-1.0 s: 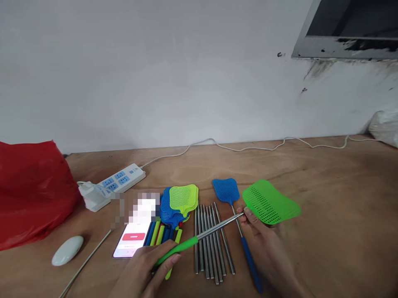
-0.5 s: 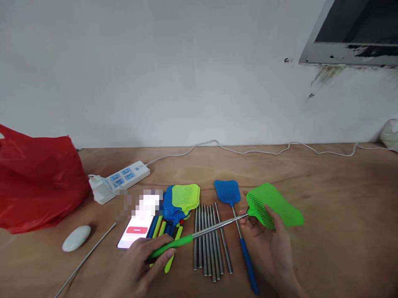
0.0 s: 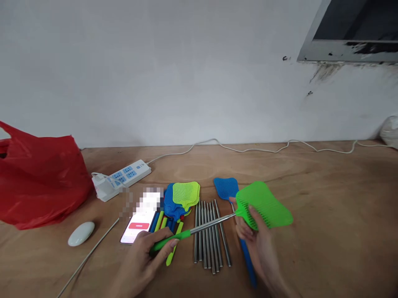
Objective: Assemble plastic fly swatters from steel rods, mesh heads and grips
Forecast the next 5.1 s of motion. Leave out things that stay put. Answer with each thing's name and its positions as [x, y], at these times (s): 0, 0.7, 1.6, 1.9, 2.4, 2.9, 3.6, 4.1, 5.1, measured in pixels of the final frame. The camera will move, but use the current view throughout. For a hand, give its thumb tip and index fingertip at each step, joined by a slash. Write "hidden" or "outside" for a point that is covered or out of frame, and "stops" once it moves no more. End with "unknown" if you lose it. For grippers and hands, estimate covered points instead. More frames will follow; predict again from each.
green mesh swatter head: [262, 206] [261, 209] [274, 182] [269, 183] [262, 181] [225, 181] [178, 243] [190, 230] [194, 237]
steel rod: [213, 223] [215, 228] [239, 234] [237, 239] [233, 238] [247, 244] [243, 248] [240, 251] [243, 243]
green plastic grip: [170, 241] [174, 247] [160, 245] [168, 239] [172, 236] [165, 247] stops
left hand: [176, 239]/[170, 255] [187, 240]/[185, 252] [173, 234]/[171, 243] [174, 234]/[166, 246] [176, 232]/[168, 246] [176, 228]/[167, 242] [169, 230]/[179, 220] [172, 230]/[168, 247] [182, 227]/[178, 243]
right hand: [245, 204]/[240, 214] [242, 209]/[225, 211] [255, 201]/[252, 211] [247, 207]/[244, 215] [241, 206]/[237, 219] [236, 209]/[229, 226] [212, 255]/[215, 281] [218, 245]/[231, 265] [221, 227]/[216, 230]

